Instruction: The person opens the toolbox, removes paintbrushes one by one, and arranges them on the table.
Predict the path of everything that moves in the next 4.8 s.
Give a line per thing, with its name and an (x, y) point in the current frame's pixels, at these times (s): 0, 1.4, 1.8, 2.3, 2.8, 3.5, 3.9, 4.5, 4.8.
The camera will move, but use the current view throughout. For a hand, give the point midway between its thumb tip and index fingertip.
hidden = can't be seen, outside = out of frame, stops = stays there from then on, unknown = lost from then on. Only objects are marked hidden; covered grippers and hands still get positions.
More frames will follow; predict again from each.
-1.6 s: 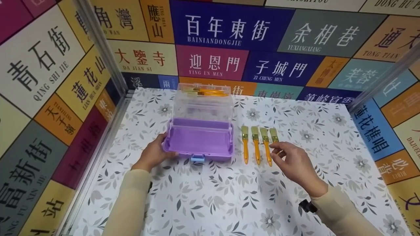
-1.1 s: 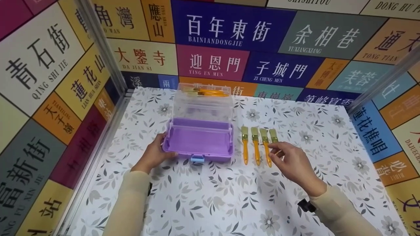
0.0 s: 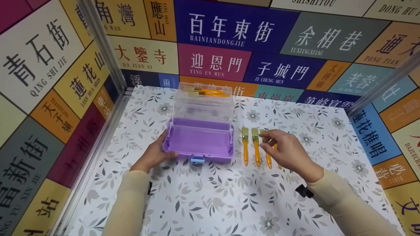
orange-handled paintbrush: (206, 94) (206, 94) (206, 94) (204, 93) (204, 94) (204, 93) (205, 91) (215, 90) (236, 105)
right hand: (264, 138) (221, 89) (218, 90) (217, 94) (216, 93) (218, 94) (217, 92) (229, 95) (246, 108)

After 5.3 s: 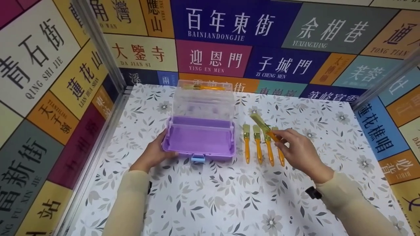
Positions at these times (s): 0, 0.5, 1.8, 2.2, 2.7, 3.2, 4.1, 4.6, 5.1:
orange-handled paintbrush: (266, 128) (282, 153) (300, 150) (296, 148) (293, 147) (292, 145) (296, 158) stops
right hand: (277, 135) (290, 160) (300, 149) (297, 146) (295, 147) (295, 146) (299, 144) (296, 135) (280, 131)

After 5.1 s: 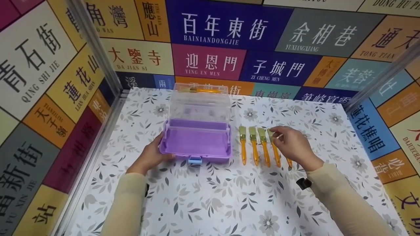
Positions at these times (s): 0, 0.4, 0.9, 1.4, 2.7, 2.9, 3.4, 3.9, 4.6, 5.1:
right hand: (275, 132) (262, 130) (240, 110) (223, 96) (211, 90) stops

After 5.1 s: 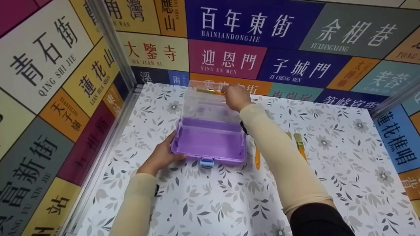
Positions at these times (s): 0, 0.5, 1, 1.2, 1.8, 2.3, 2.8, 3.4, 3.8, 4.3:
orange-handled paintbrush: (215, 92) (220, 85) (239, 97) (249, 110) (277, 152) (299, 169) (314, 163) (321, 156) (320, 154) (316, 153)
right hand: (228, 91) (235, 86) (254, 100) (264, 114) (292, 158) (312, 177) (324, 172) (327, 160) (325, 156) (322, 155)

